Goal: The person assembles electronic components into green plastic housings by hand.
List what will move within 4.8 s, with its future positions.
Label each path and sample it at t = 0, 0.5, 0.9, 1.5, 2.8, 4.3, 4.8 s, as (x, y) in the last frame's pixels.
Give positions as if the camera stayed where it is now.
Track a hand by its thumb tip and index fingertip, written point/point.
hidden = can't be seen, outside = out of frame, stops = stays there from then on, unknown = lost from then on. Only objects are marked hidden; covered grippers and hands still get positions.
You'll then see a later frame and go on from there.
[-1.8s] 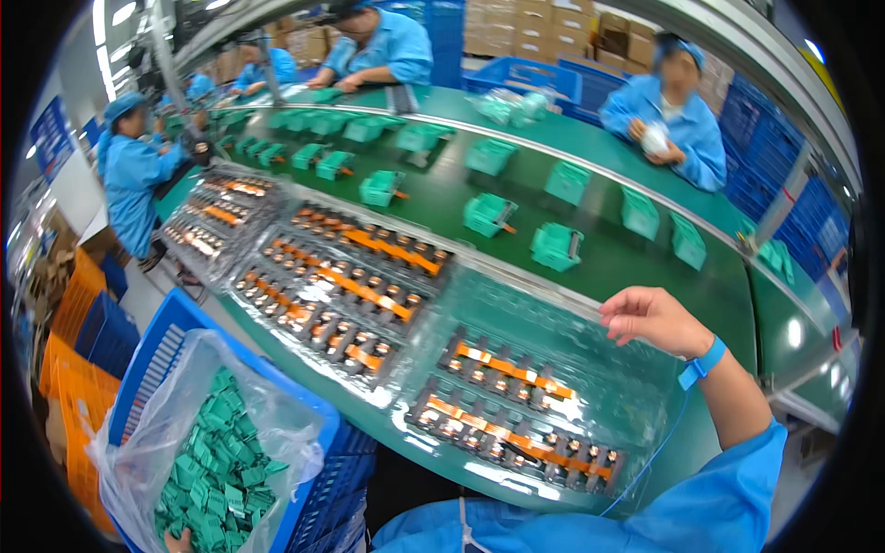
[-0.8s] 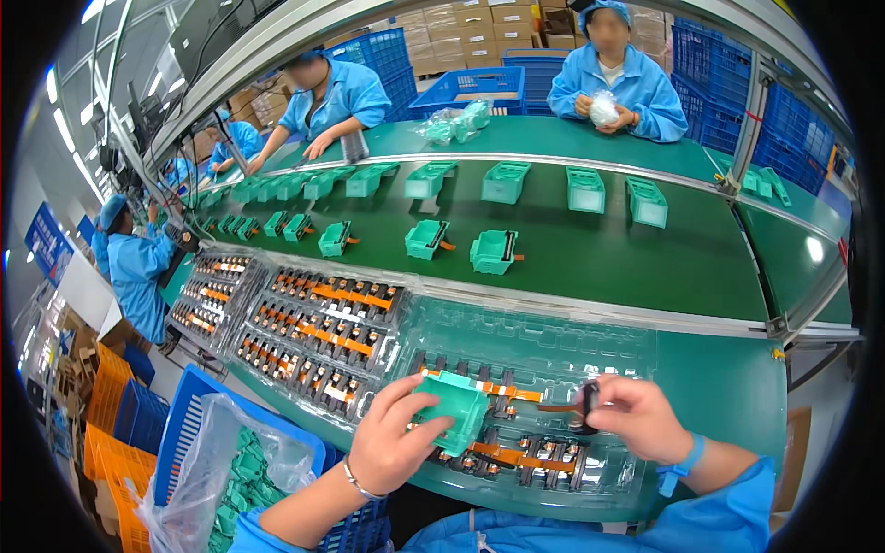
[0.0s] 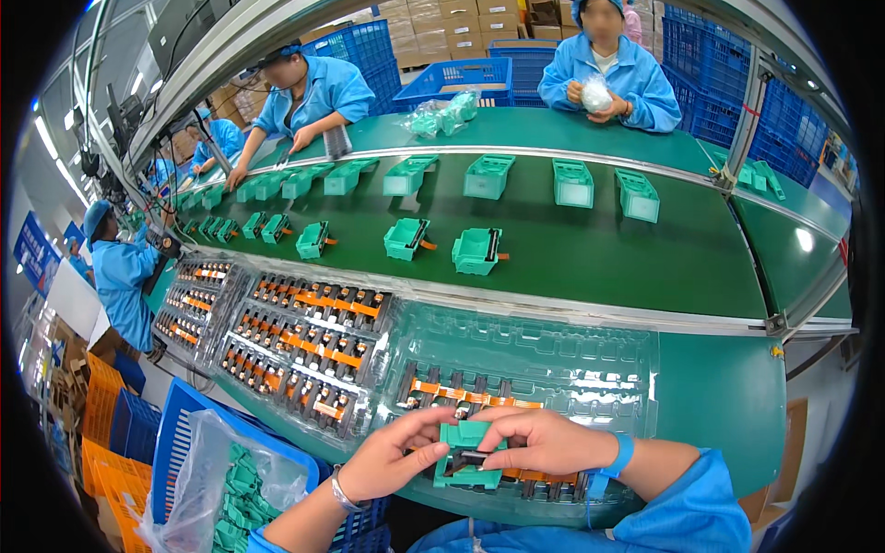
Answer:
green plastic housing: (467, 456) (473, 460) (429, 395) (457, 410) (485, 443) (503, 259) (480, 262)
black component with orange ribbon: (470, 458) (489, 422) (507, 397) (505, 400) (514, 433) (520, 240) (498, 257)
left hand: (442, 447)/(446, 407) (439, 453)/(451, 418) (425, 425)/(419, 399) (470, 450)/(449, 414) (503, 472)/(467, 419) outside outside
right hand: (490, 465)/(484, 455) (500, 433)/(497, 425) (517, 412)/(517, 389) (509, 422)/(514, 403) (525, 434)/(533, 426) (553, 217)/(556, 223) unknown

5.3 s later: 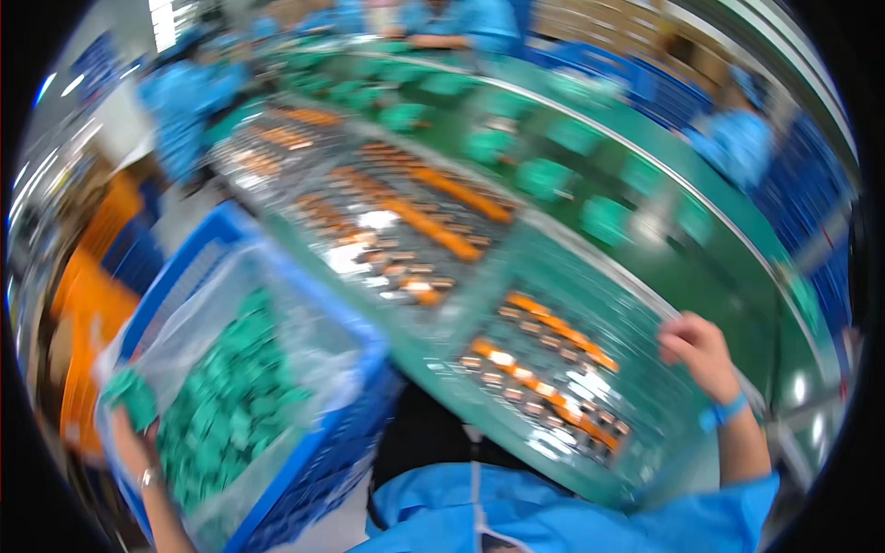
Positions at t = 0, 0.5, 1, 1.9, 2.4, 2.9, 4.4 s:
green plastic housing: (129, 397) (529, 361) (579, 384) (594, 378) (591, 376) (606, 382) (637, 236)
black component with orange ribbon: (604, 437) (616, 447) (645, 385) (585, 370) (587, 372) (593, 381) (652, 240)
left hand: (118, 408)/(119, 396) (509, 350)/(519, 316) (547, 396)/(554, 344) (549, 397)/(560, 346) (548, 385)/(554, 349) (556, 396)/(562, 359) (185, 430)/(172, 409)
right hand: (669, 339)/(665, 337) (638, 462)/(628, 452) (654, 392)/(655, 380) (591, 385)/(597, 375) (588, 389)/(591, 380) (584, 397)/(591, 385) (644, 238)/(650, 243)

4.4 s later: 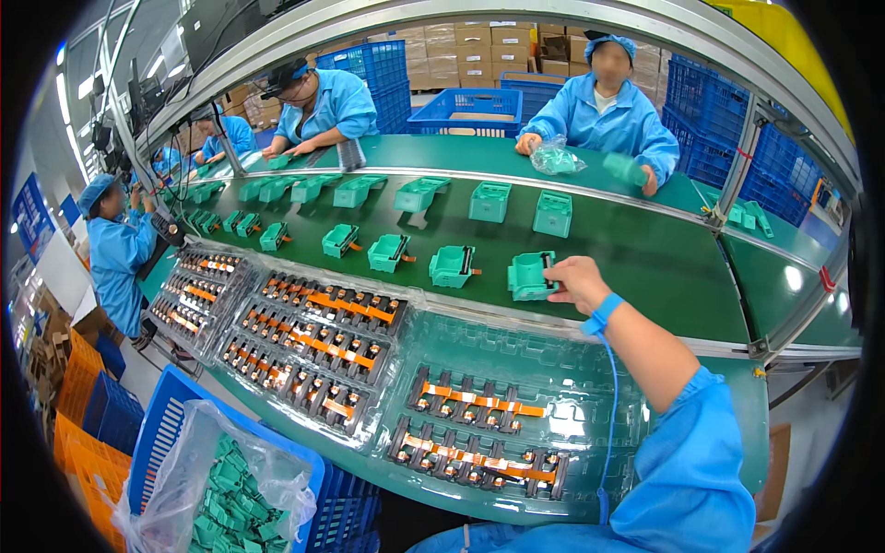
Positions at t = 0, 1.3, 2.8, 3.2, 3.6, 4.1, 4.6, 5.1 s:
green plastic housing: (530, 276) (456, 261) stops
black component with orange ribbon: (549, 271) (476, 258) stops
green plastic housing: hidden (228, 463) (448, 404) (463, 413) (468, 420) (476, 430) (481, 420) (502, 416)
black component with orange ribbon: (559, 476) (552, 483) (516, 387) (504, 398) (497, 401) (500, 419) (509, 408) (525, 397)
left hand: outside/(193, 548) (199, 455)/(202, 426) (439, 432)/(432, 422) (451, 446)/(440, 432) (456, 453)/(445, 436) (465, 465)/(451, 447) (466, 458)/(456, 434) (460, 460)/(450, 425)
right hand: (542, 272)/(551, 273) (561, 466)/(544, 467) (523, 403)/(520, 398) (517, 413)/(520, 405) (510, 418)/(512, 411) (504, 426)/(508, 417) (510, 420)/(513, 406) (530, 416)/(531, 408)

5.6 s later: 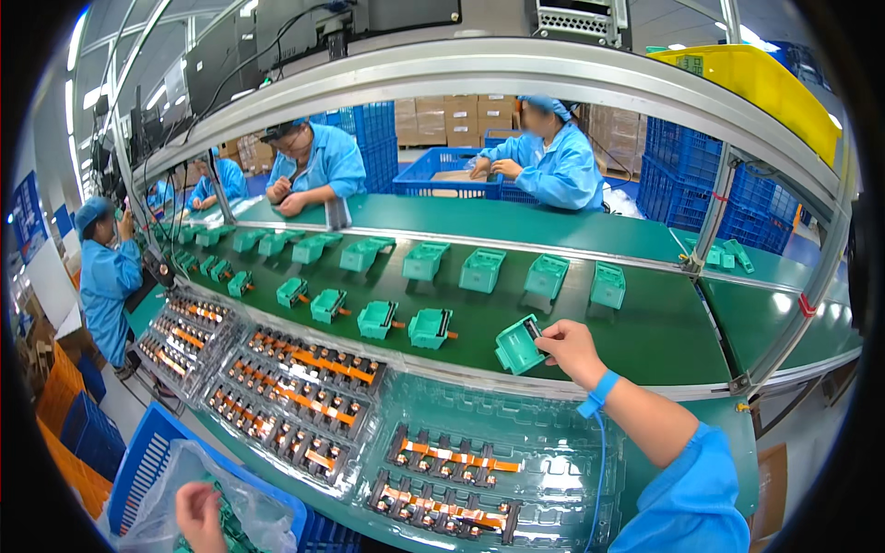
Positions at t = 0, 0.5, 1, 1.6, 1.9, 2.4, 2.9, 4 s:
green plastic housing: (519, 346) (479, 338) (467, 338) stops
black component with orange ribbon: (535, 335) (497, 333) (484, 333) stops
green plastic housing: hidden hidden hidden (175, 529) (368, 492) (449, 451) (457, 452) (465, 442)
black component with orange ribbon: (510, 521) (510, 521) (510, 521) (509, 522) (509, 524) (548, 441) (482, 468) (504, 427)
right hand: (537, 342)/(543, 341) (497, 335)/(504, 337) (501, 381)/(501, 372) (528, 516)/(513, 515) (522, 515)/(506, 515) (544, 450)/(539, 446) (481, 473)/(471, 471) (510, 445)/(513, 433)

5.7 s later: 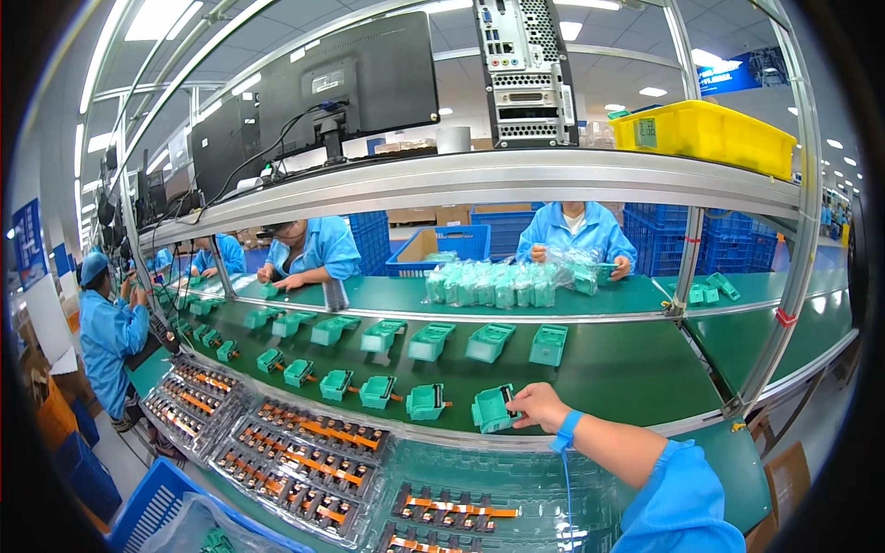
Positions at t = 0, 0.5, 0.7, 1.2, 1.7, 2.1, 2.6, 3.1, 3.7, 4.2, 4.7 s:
green plastic housing: (492, 409) (443, 409) (445, 401) stops
black component with orange ribbon: (509, 402) (461, 405) stops
green plastic housing: hidden hidden hidden hidden (337, 523) (423, 506) (439, 509) (476, 524) (487, 548) (441, 512) (447, 501)
black component with orange ribbon: (485, 512) (485, 512) (485, 512) (485, 512) (485, 512) (490, 509) (507, 489) (487, 483) (480, 504) (512, 464) (518, 464)
right hand: (507, 403)/(513, 403) (472, 403)/(477, 406) (476, 411)/(480, 413) (510, 470)/(505, 466) (489, 531)/(489, 521) (482, 540)/(486, 521) (522, 485)/(510, 494) (498, 520)/(486, 495) (495, 542)/(484, 521) (523, 467)/(508, 461) (524, 466)/(516, 463)

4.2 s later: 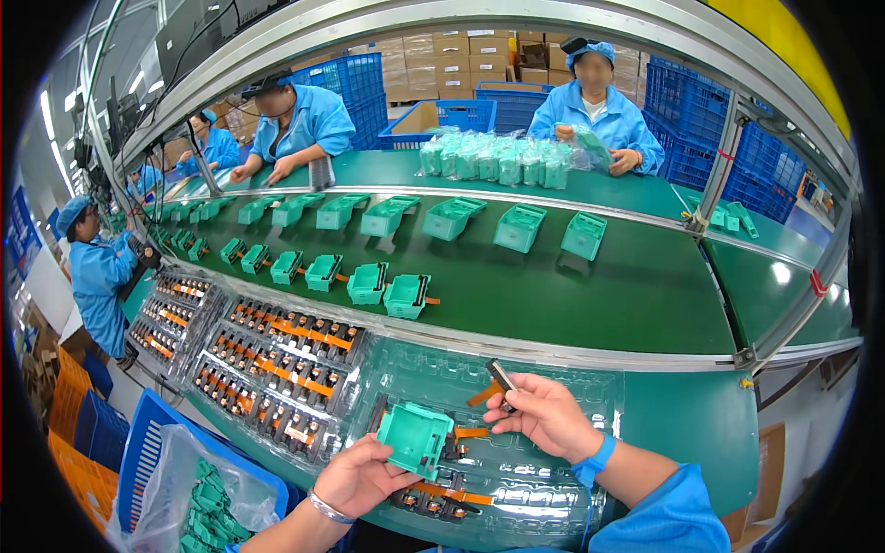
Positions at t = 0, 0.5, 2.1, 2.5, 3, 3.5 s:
green plastic housing: (413, 438) (420, 426) (458, 453) (461, 449) (495, 373) (473, 289)
black component with orange ribbon: (502, 386) (509, 387) (487, 438) (490, 433) (514, 355) (493, 280)
left hand: (387, 448)/(408, 430) (397, 443)/(412, 423) (450, 490)/(440, 471) (455, 493)/(446, 470) (194, 505)/(177, 484) outside
right hand: (514, 390)/(498, 377) (516, 390)/(507, 383) (495, 447)/(497, 434) (491, 452)/(498, 442) (537, 372)/(531, 361) (487, 283)/(496, 284)

